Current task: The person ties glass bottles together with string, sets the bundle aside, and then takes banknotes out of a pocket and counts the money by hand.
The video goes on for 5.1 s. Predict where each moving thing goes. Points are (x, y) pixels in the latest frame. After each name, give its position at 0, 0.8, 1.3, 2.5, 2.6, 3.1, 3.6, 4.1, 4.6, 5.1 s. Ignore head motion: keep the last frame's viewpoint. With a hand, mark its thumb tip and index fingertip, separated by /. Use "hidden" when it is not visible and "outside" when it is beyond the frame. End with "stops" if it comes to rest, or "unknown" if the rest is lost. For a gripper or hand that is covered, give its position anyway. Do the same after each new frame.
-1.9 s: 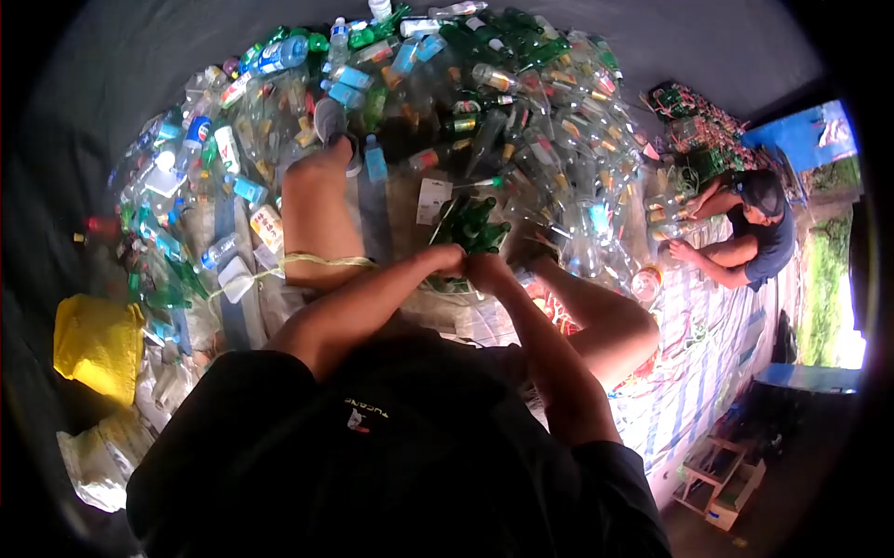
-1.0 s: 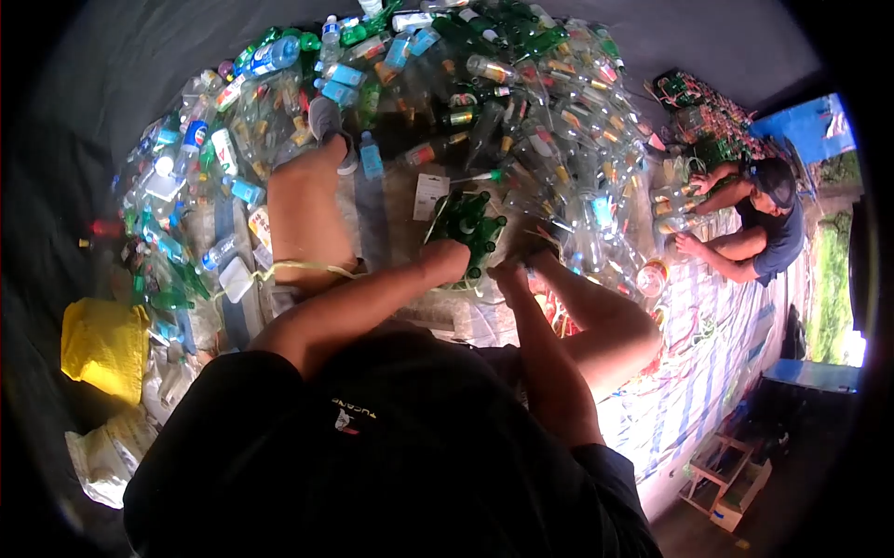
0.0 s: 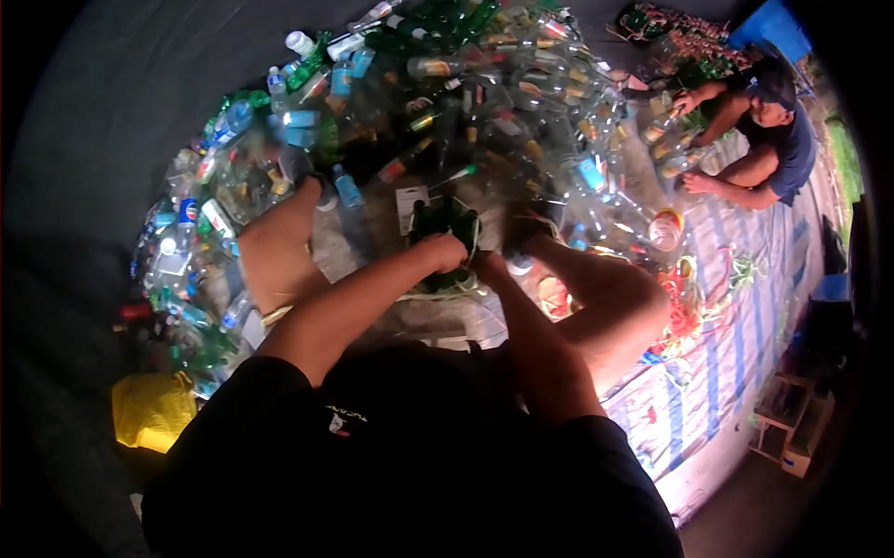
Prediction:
bundle of green glass bottles: (446, 240) (444, 246) (444, 246) (444, 239) (443, 240) (429, 233) (435, 240) (429, 249) stops
pale green string: (471, 265) (454, 269) (446, 263) (473, 273) (473, 276) (461, 255) (460, 267) stops
left hand: (453, 263)/(460, 262) (435, 273)/(434, 270) (420, 250)/(420, 249) (455, 254)/(461, 251) (455, 256)/(460, 253) (450, 255)/(456, 252) (436, 262)/(439, 261) (428, 269)/(443, 263) (445, 270)/(460, 268) (443, 267)/(454, 265)
right hand: (461, 266)/(471, 263) (471, 267)/(481, 271) (468, 282)/(464, 269) (491, 258)/(495, 257) (492, 257)/(497, 258) (461, 237)/(467, 235) (466, 251)/(469, 254) (460, 287)/(460, 281) (454, 268)/(460, 276) (457, 267)/(461, 269)

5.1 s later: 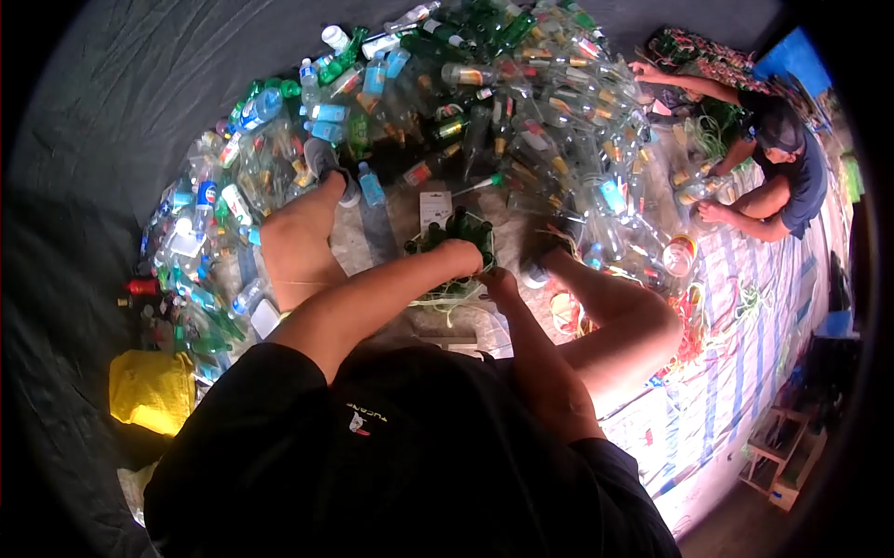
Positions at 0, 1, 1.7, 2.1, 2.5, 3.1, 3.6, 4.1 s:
pale green string: (475, 278) (470, 273) (465, 270) (457, 264) (462, 262) (462, 255) (467, 256) (479, 269)
left hand: (464, 273)/(474, 273) (458, 266)/(463, 265) (461, 264)/(461, 255) (445, 252)/(453, 245) (450, 244)/(458, 241) (454, 236)/(463, 234) (466, 229)/(468, 230) (469, 269)/(466, 264)
right hand: (476, 275)/(480, 278) (472, 273)/(475, 279) (468, 275)/(476, 282) (465, 277)/(468, 280) (468, 292)/(466, 281) (462, 268)/(465, 273) (468, 290)/(467, 280) (470, 273)/(473, 271)

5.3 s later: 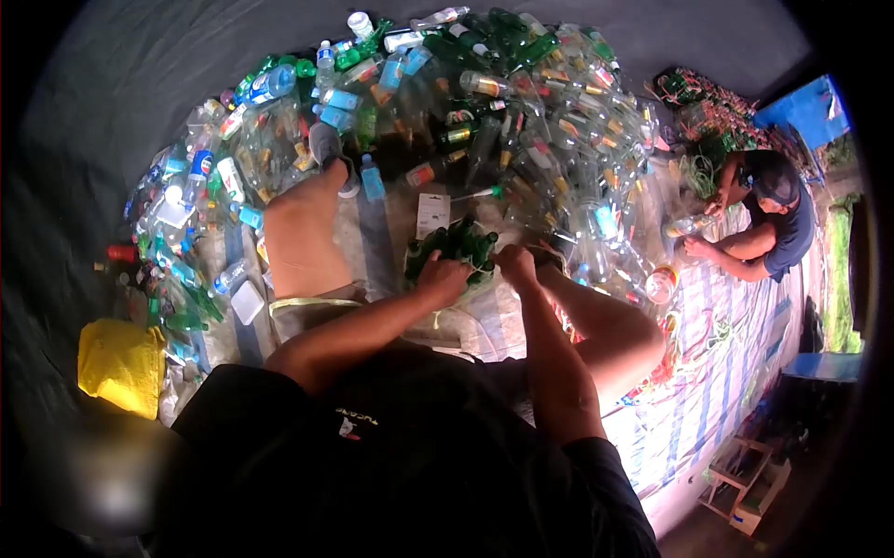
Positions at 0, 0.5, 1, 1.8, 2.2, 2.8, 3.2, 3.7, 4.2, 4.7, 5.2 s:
pale green string: (482, 268) (456, 284) (459, 265) (476, 283) (480, 281) (478, 284) (470, 273) (465, 262) (470, 257) (470, 267) (481, 278)
left hand: (457, 282)/(465, 277) (430, 268)/(423, 271) (451, 220)/(455, 208) (464, 282)/(466, 283) (471, 283)/(471, 279) (470, 277)/(470, 272) (458, 258)/(460, 254) (464, 252)/(461, 248) (471, 239)/(473, 238) (478, 240)/(477, 240) (476, 275)/(478, 272)
right hand: (493, 259)/(492, 258) (483, 264)/(487, 260) (468, 276)/(466, 279) (476, 307)/(470, 297) (473, 287)/(478, 290) (474, 284)/(474, 291) (474, 277)/(475, 281) (466, 289)/(466, 283) (470, 279)/(470, 282) (475, 287)/(474, 288) (488, 284)/(492, 286)

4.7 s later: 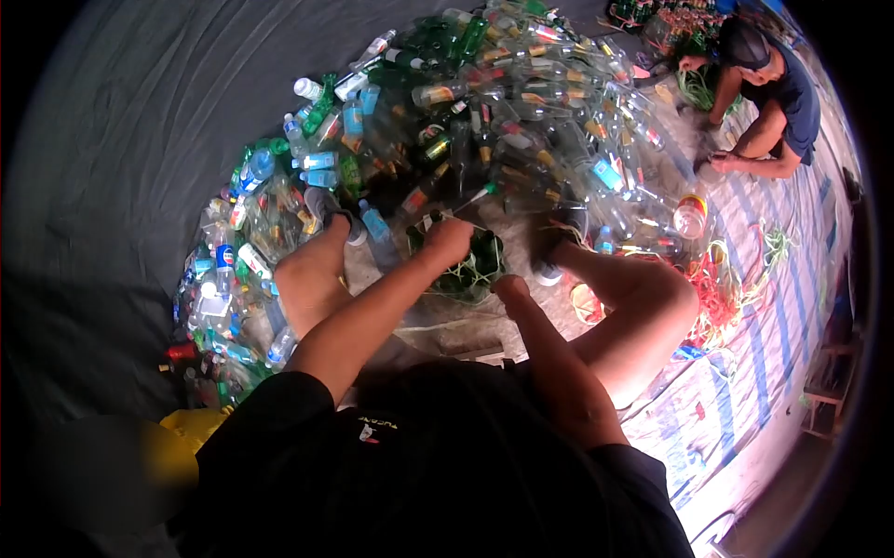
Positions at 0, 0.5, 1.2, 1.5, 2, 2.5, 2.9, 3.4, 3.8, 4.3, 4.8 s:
bundle of green glass bottles: (460, 258) (451, 257) (444, 256) (432, 259) (432, 250) (434, 253) (432, 258) (433, 259) (431, 260) (436, 257) (434, 265)
pale green string: (475, 272) (486, 280) (483, 279) (434, 289) (452, 292) (453, 292) (441, 294) (433, 290) (433, 284) (437, 277) (444, 283)
left hand: (466, 245)/(466, 245) (476, 279)/(477, 276) (462, 283)/(457, 283) (415, 286)/(415, 286) (436, 293)/(436, 292) (430, 299)/(431, 296) (420, 287)/(421, 284) (426, 284)/(428, 280) (420, 268)/(423, 265) (425, 262)/(429, 260) (427, 255)/(428, 255)
right hand: (491, 289)/(492, 290) (497, 283)/(503, 283) (501, 285)/(493, 270) (452, 301)/(458, 303) (448, 300)/(458, 302) (453, 297)/(457, 303) (443, 304)/(444, 302) (447, 298)/(447, 298) (445, 296)/(448, 302) (451, 303)/(453, 304) (478, 312)/(466, 306)

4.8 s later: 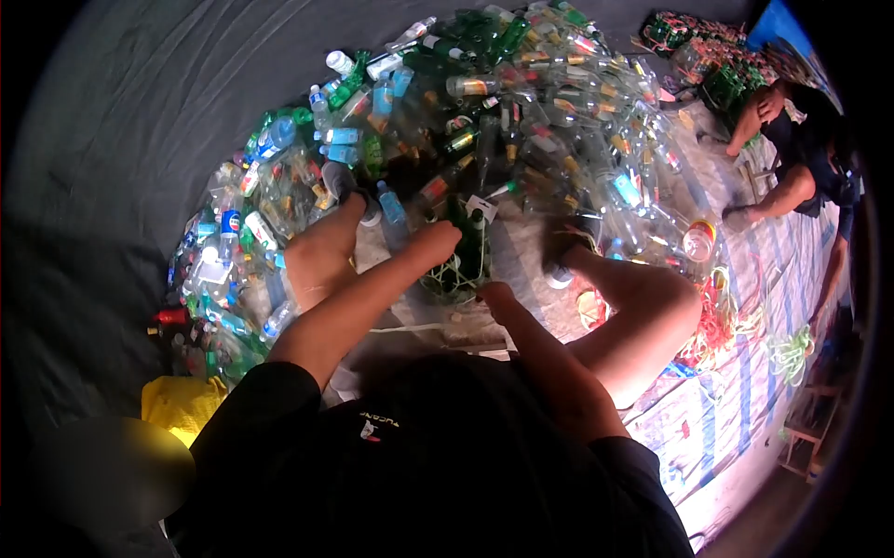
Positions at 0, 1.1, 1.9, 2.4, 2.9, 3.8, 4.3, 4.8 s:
pale green string: (461, 273) (475, 268) (481, 263) (480, 263) (470, 263) (453, 263) (452, 260) (461, 257)
left hand: (449, 243)/(450, 243) (451, 280)/(455, 280) (461, 267)/(479, 261) (456, 269)/(475, 266) (453, 269)/(455, 263) (437, 262)/(435, 257) (430, 253)/(431, 251) (441, 242)/(437, 241)
right hand: (490, 306)/(479, 299) (483, 265)/(490, 263) (479, 264)/(488, 269) (480, 262)/(488, 264) (477, 262)/(477, 264) (469, 264)/(470, 267) (466, 263)/(463, 265) (477, 278)/(476, 273)

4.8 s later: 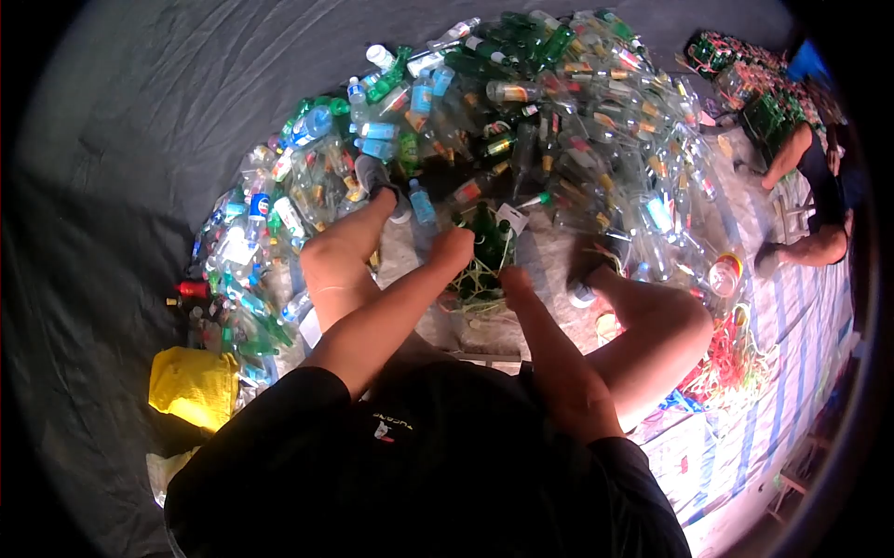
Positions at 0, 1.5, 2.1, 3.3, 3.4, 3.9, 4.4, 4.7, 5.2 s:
pale green string: (485, 266) (471, 269) (489, 287) (489, 266) (488, 262) (492, 258) (514, 276) (511, 278) (502, 266)
left hand: (466, 249)/(462, 248) (459, 288)/(461, 290) (454, 293)/(456, 291) (470, 254)/(474, 252) (471, 249)/(474, 247) (486, 235)/(489, 234) (502, 269)/(501, 265) (498, 274)/(499, 269) (481, 279)/(483, 276)
right hand: (499, 288)/(499, 283) (475, 262)/(483, 261) (502, 281)/(509, 283) (501, 280)/(502, 285) (500, 280)/(499, 284) (501, 278)/(503, 277) (523, 278)/(523, 283) (522, 287)/(526, 288) (509, 262)/(521, 258)

